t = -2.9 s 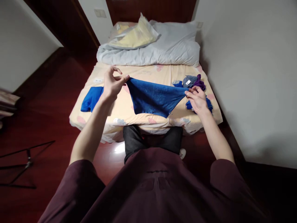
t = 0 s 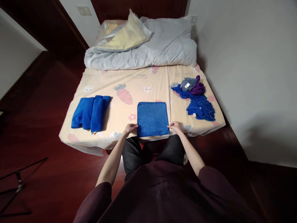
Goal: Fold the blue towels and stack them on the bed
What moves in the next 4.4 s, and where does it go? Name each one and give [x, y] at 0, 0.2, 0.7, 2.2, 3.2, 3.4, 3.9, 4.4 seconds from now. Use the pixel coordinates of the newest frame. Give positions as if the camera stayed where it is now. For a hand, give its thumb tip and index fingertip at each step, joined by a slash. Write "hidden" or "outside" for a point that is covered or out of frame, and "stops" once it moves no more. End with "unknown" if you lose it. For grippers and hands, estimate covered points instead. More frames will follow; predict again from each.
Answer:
small blue square towel: [153, 119] [153, 119] [153, 120] [151, 113] stops
left hand: [140, 126]/[138, 127] [140, 118]/[138, 119] [141, 105]/[141, 104] [137, 96]/[137, 93] [142, 122]/[139, 115] [148, 129]/[148, 122] [136, 140]/[135, 134] [138, 128]/[137, 128]
right hand: [166, 126]/[172, 126] [165, 119]/[171, 120] [162, 104]/[164, 104] [159, 95]/[158, 94] [161, 116]/[161, 110] [156, 128]/[156, 122] [170, 130]/[169, 126] unknown

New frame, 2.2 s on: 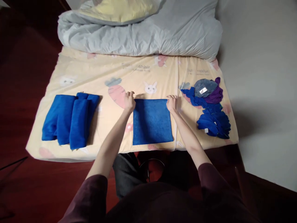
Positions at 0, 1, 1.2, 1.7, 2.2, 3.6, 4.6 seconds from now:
small blue square towel: [152, 121] [153, 121] [153, 121] [153, 121] [153, 121] [152, 126] [151, 128]
left hand: [136, 99]/[137, 95] [141, 137]/[137, 127] [149, 148]/[149, 137] [132, 160]/[131, 151] [136, 145]/[134, 143] [137, 152]/[135, 147] [134, 145]/[133, 145]
right hand: [166, 100]/[165, 97] [166, 130]/[167, 122] [159, 146]/[159, 137] [175, 149]/[174, 143] unknown

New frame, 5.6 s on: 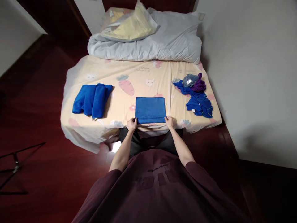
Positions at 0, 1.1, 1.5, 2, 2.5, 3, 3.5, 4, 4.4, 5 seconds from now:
left hand: [137, 118]/[136, 121] [142, 124]/[143, 118] [138, 123]/[143, 117] [136, 120]/[139, 116] [138, 117]/[139, 116] [138, 118]/[137, 118] stops
right hand: [165, 118]/[165, 119] [160, 124]/[157, 117] [164, 122]/[159, 118] [165, 119]/[161, 116] [164, 117]/[163, 115] [163, 116]/[164, 116] [164, 116]/[165, 119] stops

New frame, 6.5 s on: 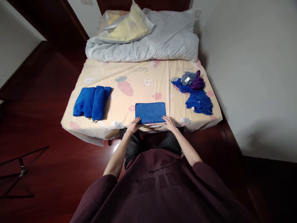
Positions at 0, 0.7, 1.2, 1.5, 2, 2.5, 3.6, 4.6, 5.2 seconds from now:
left hand: [140, 125]/[142, 119] [138, 121]/[141, 117] [138, 120]/[138, 118] [137, 118]/[137, 118] [136, 118]/[135, 121] [136, 120]/[136, 121] [135, 120]/[134, 121] stops
right hand: [162, 123]/[161, 118] [165, 119]/[162, 115] [164, 118]/[163, 116] stops

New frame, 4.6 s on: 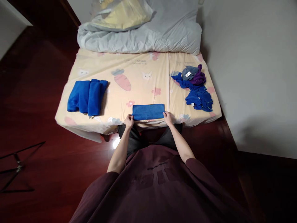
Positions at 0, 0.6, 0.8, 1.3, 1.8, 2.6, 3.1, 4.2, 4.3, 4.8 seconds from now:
left hand: [132, 116]/[133, 116] [133, 116]/[131, 116] [134, 116]/[132, 117] [134, 116]/[134, 116] [137, 120]/[138, 115] [133, 120]/[136, 115] [135, 116]/[135, 115] [133, 113]/[131, 113] stops

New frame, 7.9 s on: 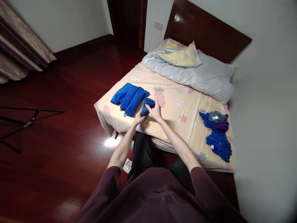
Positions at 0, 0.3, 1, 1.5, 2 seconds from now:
left hand: [147, 116]/[145, 111] [144, 118]/[143, 112] [142, 119]/[141, 115] [141, 120]/[137, 113] [148, 124]/[151, 118]
right hand: [146, 104]/[150, 101] [145, 106]/[149, 100] [145, 107]/[148, 101] [146, 111]/[156, 101] [156, 154]/[156, 148]

